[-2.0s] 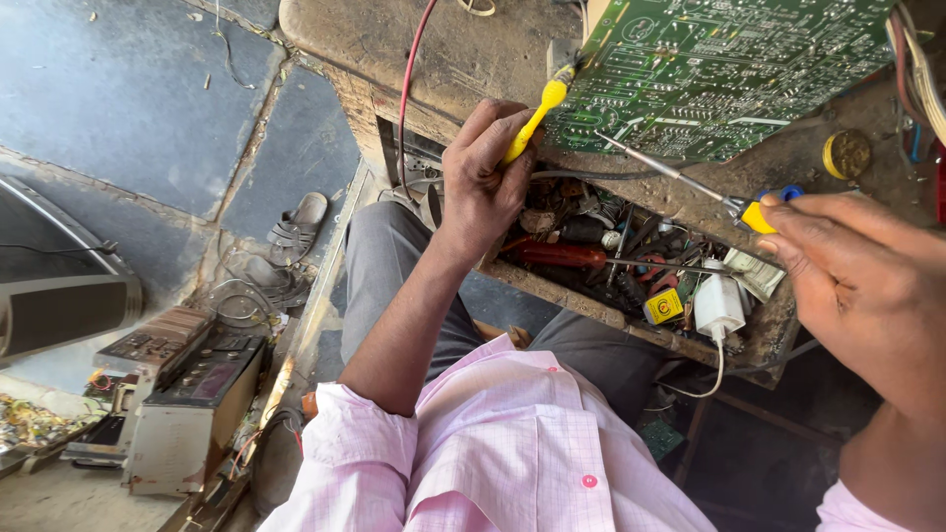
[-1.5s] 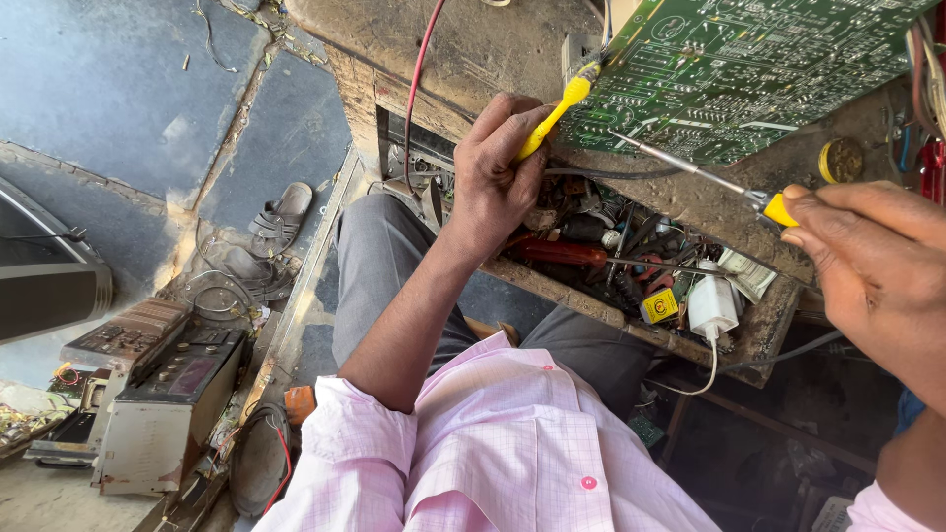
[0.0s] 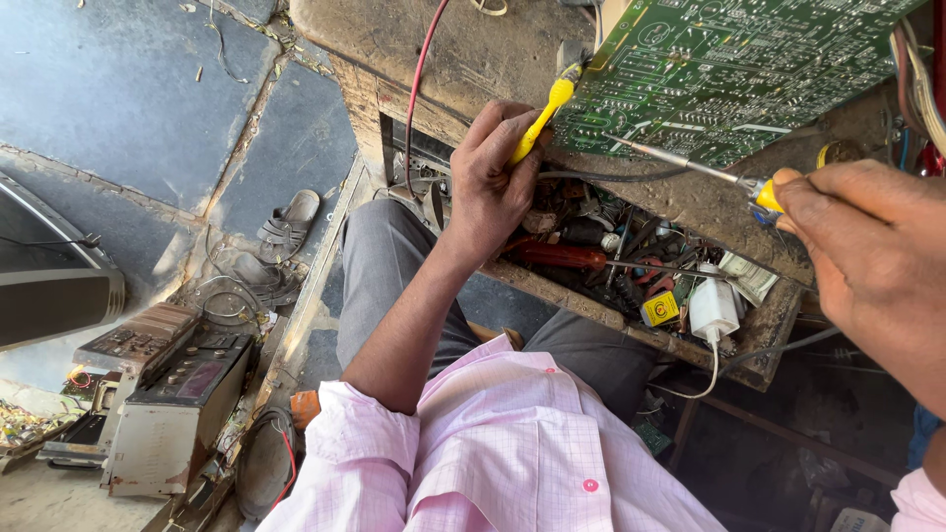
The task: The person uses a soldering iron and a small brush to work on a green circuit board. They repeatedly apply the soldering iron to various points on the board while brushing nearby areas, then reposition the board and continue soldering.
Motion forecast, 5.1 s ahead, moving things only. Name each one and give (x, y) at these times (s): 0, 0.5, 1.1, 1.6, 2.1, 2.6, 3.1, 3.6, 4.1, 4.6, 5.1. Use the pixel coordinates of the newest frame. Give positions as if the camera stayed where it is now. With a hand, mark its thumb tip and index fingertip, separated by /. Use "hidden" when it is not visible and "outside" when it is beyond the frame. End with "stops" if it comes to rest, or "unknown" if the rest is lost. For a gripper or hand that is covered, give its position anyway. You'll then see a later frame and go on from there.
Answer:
yellow-handled soldering iron: (766, 194) (769, 197) (769, 197) (767, 197) (766, 197) (766, 198) (818, 236) (791, 268) (661, 268) (657, 256) (651, 254)
small yellow brush: (542, 118) (468, 165) (500, 174) (530, 158) (540, 162) (568, 156) (556, 179) (570, 197) (524, 74) (526, 76) (533, 82)
left hand: (548, 133)/(555, 102) (474, 194)/(464, 151) (485, 214)/(486, 165) (504, 206)/(517, 160) (512, 211)/(529, 161) (523, 208)/(560, 151) (510, 214)/(555, 154) (524, 234)/(565, 174) (544, 128)/(527, 69) (549, 126)/(539, 78) (548, 125)/(543, 83)
right hand: (777, 207)/(785, 188) (780, 214)/(786, 192) (777, 209)/(787, 184) (778, 215)/(782, 192) (775, 216)/(780, 193) (775, 213)/(778, 193) (834, 247)/(837, 213) (798, 289)/(816, 260) (660, 277)/(678, 259) (651, 265)/(672, 247) (645, 262)/(667, 244)

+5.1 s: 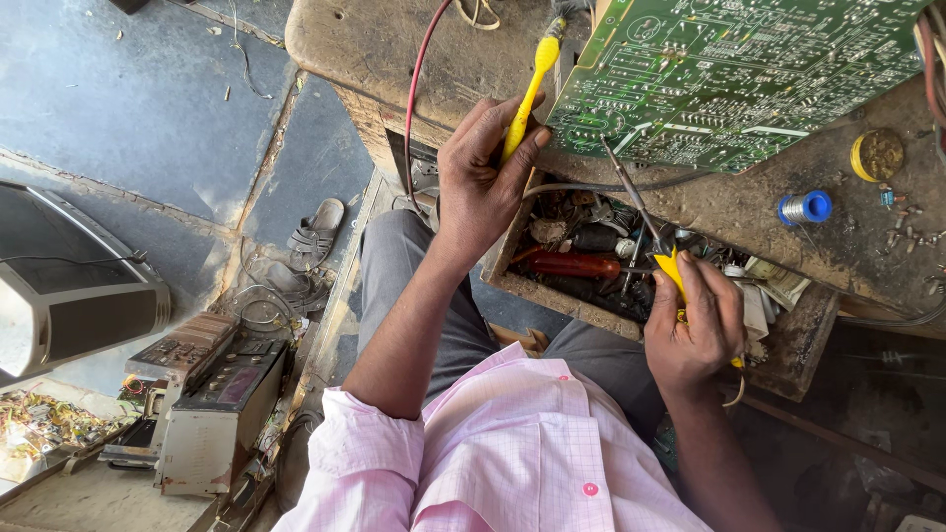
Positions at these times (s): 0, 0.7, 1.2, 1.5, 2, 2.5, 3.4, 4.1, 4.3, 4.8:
yellow-handled soldering iron: (667, 263) (668, 269) (665, 270) (669, 272) (665, 269) (695, 289) outside outside stops
small yellow brush: (531, 93) (529, 116) (527, 116) (527, 116) (527, 115) (529, 132) (486, 140) (517, 140) (446, 122) outside
green circuit board: (724, 66) (725, 67) (728, 68) (727, 68) (727, 68) (723, 79) (651, 70) (721, 56) (692, 51) (662, 151)
left hand: (548, 136)/(540, 94) (551, 151)/(541, 121) (550, 150)/(541, 118) (550, 150)/(542, 117) (551, 150)/(542, 119) (548, 169)/(538, 130) (515, 175)/(511, 159) (550, 162)/(541, 149) (491, 156)/(486, 132) (457, 75)/(457, 48)
right hand: (661, 270)/(682, 253) (663, 277)/(684, 257) (662, 278)/(682, 259) (665, 278)/(686, 261) (662, 279)/(676, 257) (689, 299)/(698, 273) outside (778, 130)/(874, 54) (758, 146)/(778, 116) (612, 256)/(600, 255)

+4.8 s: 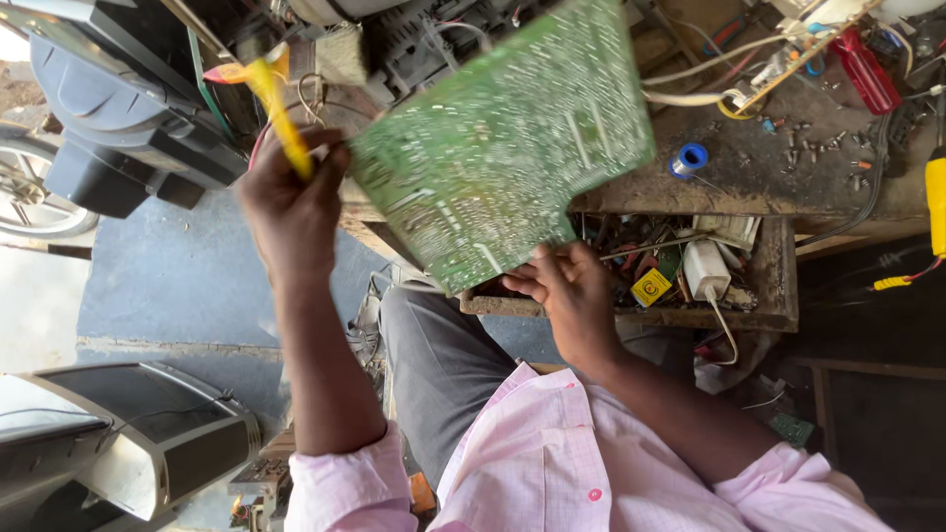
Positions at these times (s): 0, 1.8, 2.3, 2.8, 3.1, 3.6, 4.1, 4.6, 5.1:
yellow-handled soldering iron: (937, 177) hidden hidden outside (800, 195) (714, 157) (701, 139) (700, 133) (687, 135)
small yellow brush: (281, 118) (351, 224) (358, 225) (380, 184) (415, 153) (427, 133) (431, 138) stops
green circuit board: (500, 148) (592, 94) (592, 94) (592, 94) (589, 90) (594, 84) (595, 86) (600, 82) (602, 80)
left hand: (344, 154)/(334, 137) (391, 227)/(393, 214) (397, 231)/(402, 222) (432, 197)/(423, 176) (467, 176)/(439, 131) (470, 161)/(448, 110) (474, 157)/(457, 123) (476, 159)/(458, 116) (478, 160)/(456, 114)
right hand: (541, 247)/(535, 250) outside outside outside (845, 215)/(843, 203) (750, 174)/(766, 153) (741, 155)/(752, 137) (745, 153)/(752, 132) (729, 152)/(738, 129)

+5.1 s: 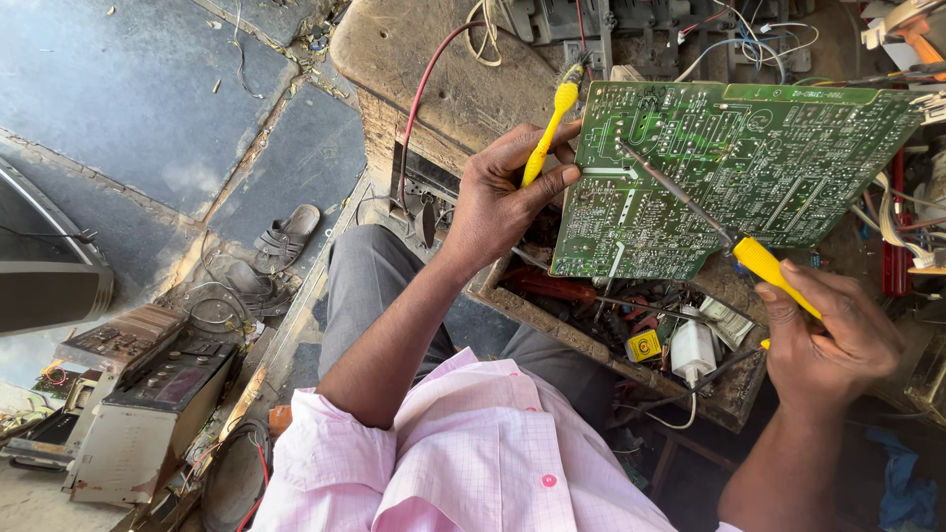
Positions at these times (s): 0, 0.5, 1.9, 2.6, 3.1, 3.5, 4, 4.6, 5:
yellow-handled soldering iron: (749, 253) (752, 250) (754, 269) (739, 284) (746, 278) (741, 283) stops
right hand: (766, 281)/(788, 270) (771, 276)/(790, 261) (784, 305)/(784, 299) (767, 324)/(770, 310) (780, 328)/(769, 307) (766, 329)/(765, 308) (771, 332)/(770, 309) (761, 338)/(766, 314) (760, 337)/(763, 316)

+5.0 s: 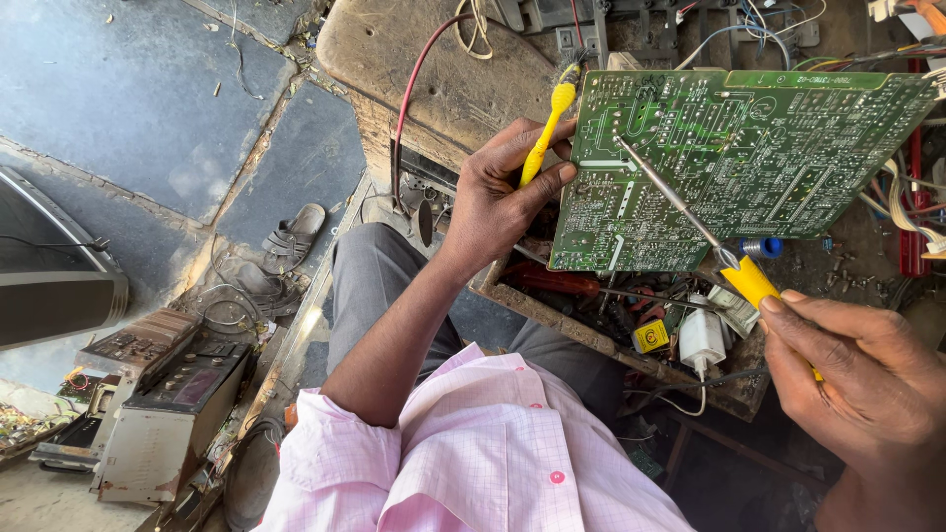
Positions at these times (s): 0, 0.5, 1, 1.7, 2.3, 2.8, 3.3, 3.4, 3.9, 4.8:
yellow-handled soldering iron: (743, 275) (743, 276) (742, 276) (742, 274) (777, 263) (757, 289) (740, 281) (739, 280) (755, 259) (757, 246)
small yellow brush: (545, 134) (545, 134) (545, 133) (549, 132) (480, 123) (529, 158) (536, 163) (538, 164) (545, 158) (545, 156)
left hand: (571, 175)/(576, 124) (570, 175)/(576, 124) (572, 176)/(576, 122) (571, 172)/(578, 125) (529, 163)/(523, 112) (570, 190)/(567, 145) (572, 193)/(574, 144) (570, 191)/(574, 142) (570, 184)/(575, 138) (569, 179)/(574, 139)
right hand: (768, 328)/(771, 307) (770, 327)/(774, 305) (770, 324)/(772, 300) (774, 318)/(770, 301) (807, 324)/(828, 300) (781, 331)/(801, 310) (755, 313)/(779, 288) (755, 307)/(776, 284) (770, 288)/(785, 255) (775, 269)/(786, 239)

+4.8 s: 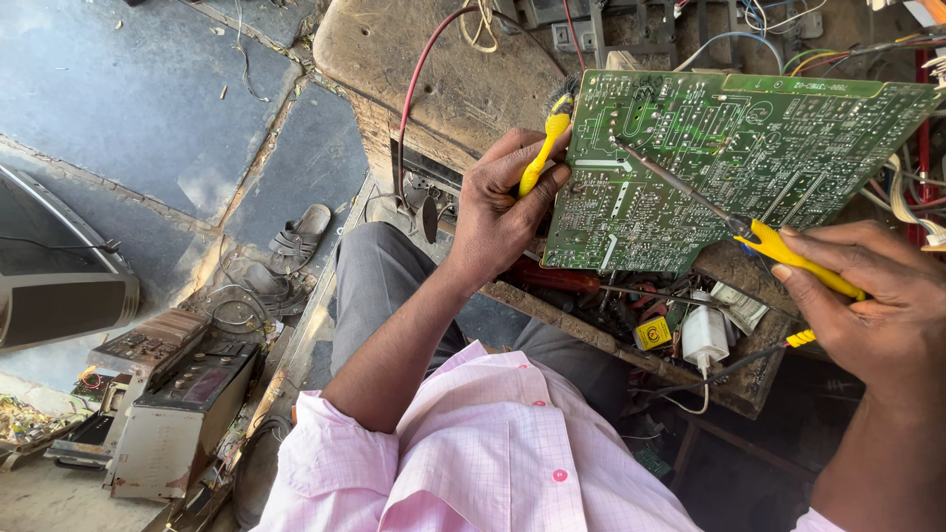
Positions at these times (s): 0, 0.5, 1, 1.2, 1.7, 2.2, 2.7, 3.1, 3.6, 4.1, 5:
yellow-handled soldering iron: (761, 239) (759, 235) (750, 236) (748, 236) (746, 236) (742, 237) (738, 238) (856, 269) (807, 277) (775, 287) (752, 285)
small yellow brush: (544, 151) (544, 149) (527, 137) (504, 129) (529, 128) (579, 137) (586, 142) (581, 148) (562, 223) (495, 171) (493, 174)
left hand: (568, 173)/(573, 133) (567, 174)/(572, 133) (549, 163)/(538, 121) (521, 158)/(508, 134) (520, 178)/(521, 113) (538, 204)/(563, 129) (546, 237)/(572, 138) (518, 238)/(576, 156) (542, 252)/(565, 198) (500, 208)/(500, 174) (513, 215)/(509, 176)
right hand: (779, 262)/(790, 231) (777, 255)/(789, 225) (766, 257)/(777, 228) (765, 258)/(776, 229) (765, 257)/(775, 232) (762, 257)/(770, 233) (757, 258)/(767, 234) (861, 295)/(880, 273) (809, 304)/(830, 280) (785, 311)/(798, 287) (754, 299)/(778, 283)

